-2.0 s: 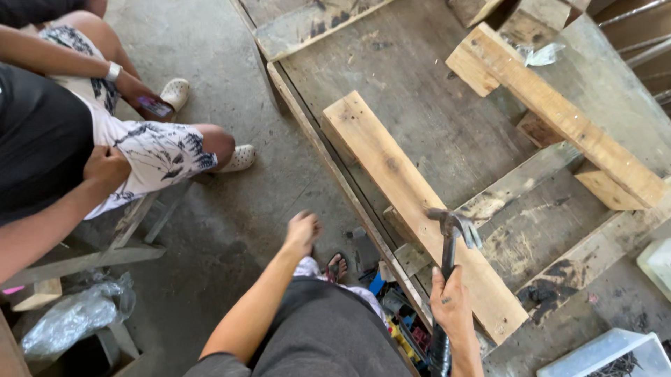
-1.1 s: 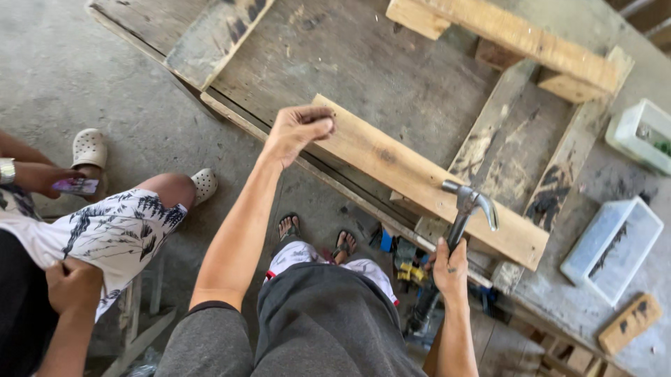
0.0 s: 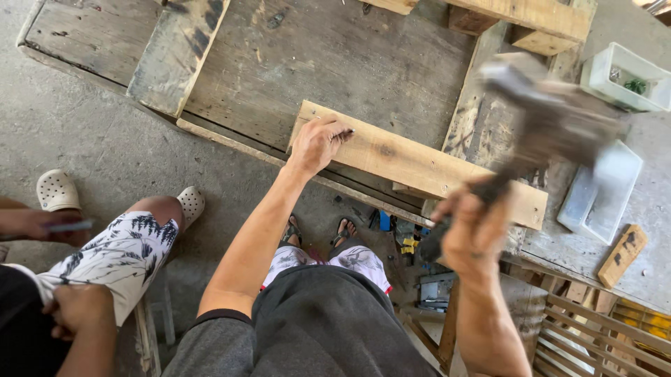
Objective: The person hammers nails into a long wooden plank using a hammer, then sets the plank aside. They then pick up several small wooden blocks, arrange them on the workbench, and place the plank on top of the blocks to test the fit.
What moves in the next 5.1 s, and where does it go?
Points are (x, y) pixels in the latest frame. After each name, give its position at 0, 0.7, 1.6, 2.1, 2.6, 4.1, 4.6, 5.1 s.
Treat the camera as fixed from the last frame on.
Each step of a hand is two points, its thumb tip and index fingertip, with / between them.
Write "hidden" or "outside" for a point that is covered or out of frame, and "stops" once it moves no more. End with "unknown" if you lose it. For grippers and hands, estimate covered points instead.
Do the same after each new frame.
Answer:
claw hammer: (508, 168) (474, 161) (388, 184) (397, 191) (470, 232) (381, 178) (454, 307) (429, 375)
left hand: (351, 135)/(349, 130) (337, 124)/(341, 109) (317, 107)/(315, 104) (314, 108)/(313, 105) (316, 110)/(314, 105) (317, 109)/(314, 100) (440, 185)/(445, 162) (588, 202)/(587, 201)
right hand: (465, 194)/(464, 185) (460, 192)/(451, 188) (383, 195)/(393, 191) (384, 196)/(395, 192) (396, 200)/(409, 191) (375, 192)/(387, 193) (443, 301)/(448, 306) (428, 363)/(420, 368)

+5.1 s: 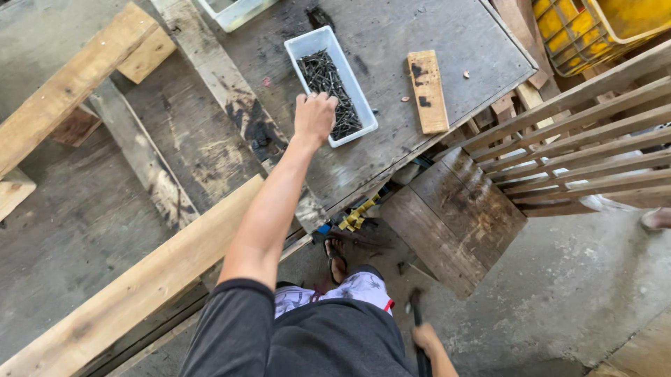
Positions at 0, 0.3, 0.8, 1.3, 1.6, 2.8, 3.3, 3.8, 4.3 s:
claw hammer: (420, 335) (424, 321) (431, 298) (373, 226) (362, 233) (378, 277) (383, 270) (331, 294) (333, 304)
pale wooden plank with blocks: (131, 293) (131, 293) (131, 293) (136, 303) (135, 304) (170, 317) (160, 325) stops
dark metal nail: hidden hidden (212, 189) (238, 214) hidden hidden hidden hidden hidden
left hand: (333, 108)/(335, 105) (336, 88)/(335, 89) (215, 183)/(213, 181) (238, 220)/(236, 217) (240, 216)/(238, 218) (126, 289)/(128, 292) (103, 315)/(104, 313) (103, 301)/(106, 303) (105, 299)/(107, 300)
right hand: (410, 327)/(410, 336) (412, 315)/(412, 321) (420, 301)/(422, 300) (369, 238)/(368, 232) (359, 241)/(362, 242) (373, 282)/(378, 287) (374, 274)/(382, 280) (331, 306)/(334, 290) (331, 317)/(332, 298)

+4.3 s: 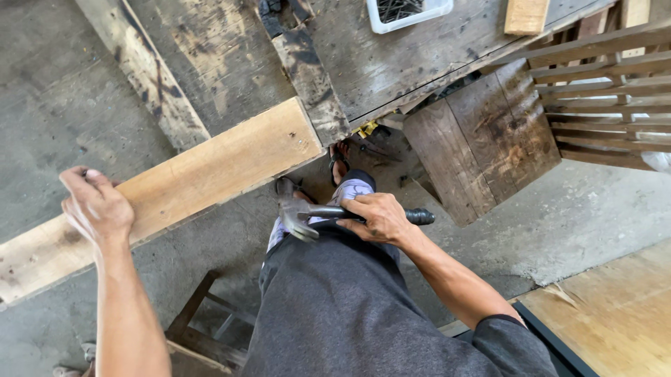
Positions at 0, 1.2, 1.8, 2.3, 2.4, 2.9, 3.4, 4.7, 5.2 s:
claw hammer: (344, 213) (383, 222) (405, 186) (379, 162) (367, 159) (348, 159) (389, 164) (497, 230) (469, 175)
dark metal nail: hidden (245, 140) (263, 133) (280, 128) stops
left hand: (88, 172)/(91, 174) (241, 142)/(238, 135) (263, 133)/(263, 126) (281, 131)/(279, 123) (282, 132)/(280, 124) (284, 131)/(282, 124) (268, 121)/(260, 119) (254, 121)/(245, 94) (247, 120)/(240, 89)
right hand: (340, 225)/(343, 207) (380, 232)/(382, 209) (400, 204)/(403, 193) (377, 195)/(380, 159) (363, 187)/(365, 157) (349, 177)/(352, 149) (381, 174)/(378, 155) (451, 248)/(446, 207) (430, 206)/(427, 182)

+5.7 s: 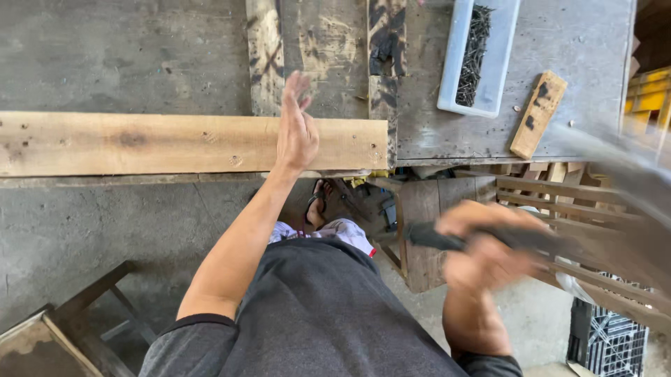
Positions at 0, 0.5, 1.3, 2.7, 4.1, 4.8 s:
claw hammer: (545, 241) (386, 186) (435, 162) (427, 138) stops
pale wooden plank with blocks: (194, 143) (191, 140) (184, 147) (211, 116) (216, 142) (94, 63)
left hand: (303, 117)/(297, 74) (300, 112)/(296, 70) (321, 181)/(333, 118) (76, 147)/(2, 139) (55, 168)/(28, 162) outside
right hand: (466, 236)/(469, 213) (380, 185)/(393, 175) (423, 165)/(434, 153) (373, 150)/(359, 93) (375, 170)/(360, 114) (294, 81)/(261, 8)

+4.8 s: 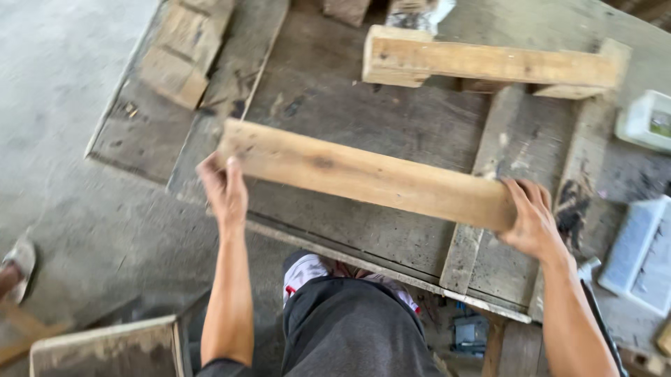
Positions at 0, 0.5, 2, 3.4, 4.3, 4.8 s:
pale wooden plank with blocks: (367, 175) (349, 163) (442, 120) (461, 114) (483, 103) (483, 103)
orange-brown plank with blocks: (495, 63) (495, 63) (461, 72) (487, 73) stops
left hand: (230, 162)/(223, 156) (247, 181)/(208, 160) (358, 84)/(325, 55) (362, 54)/(341, 35) (351, 87)/(317, 66) (205, 76)/(131, 32)
right hand: (502, 234)/(506, 181) (477, 200)/(481, 136) (584, 86)/(598, 83) (579, 140)/(580, 140) (571, 170)/(589, 168) (423, 208)/(429, 202)

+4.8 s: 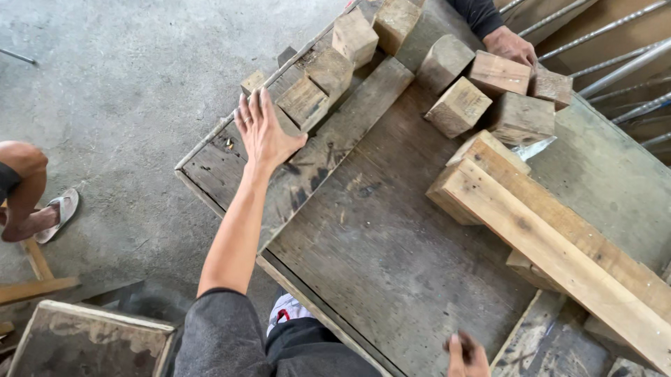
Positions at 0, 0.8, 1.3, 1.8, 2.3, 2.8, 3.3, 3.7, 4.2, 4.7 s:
tan wooden block: (278, 126) (286, 128) (278, 133) (281, 133) (267, 140) (274, 130) stops
left hand: (302, 136)/(262, 87) (310, 138)/(285, 94) (299, 145)/(269, 86) (300, 142)/(269, 96) (271, 118)/(265, 102) (295, 160)/(273, 99) (316, 143)/(282, 90) (314, 130)/(289, 91) (330, 112)/(321, 67) (330, 120)/(305, 62)
right hand: (454, 328)/(462, 323) (358, 295)/(366, 283) (369, 318)/(378, 305) (355, 302)/(363, 289) (359, 296)/(364, 282) (335, 264)/(339, 248) (338, 271)/(342, 256) (350, 278)/(355, 264) (356, 279)/(361, 266) (356, 284)/(363, 271)

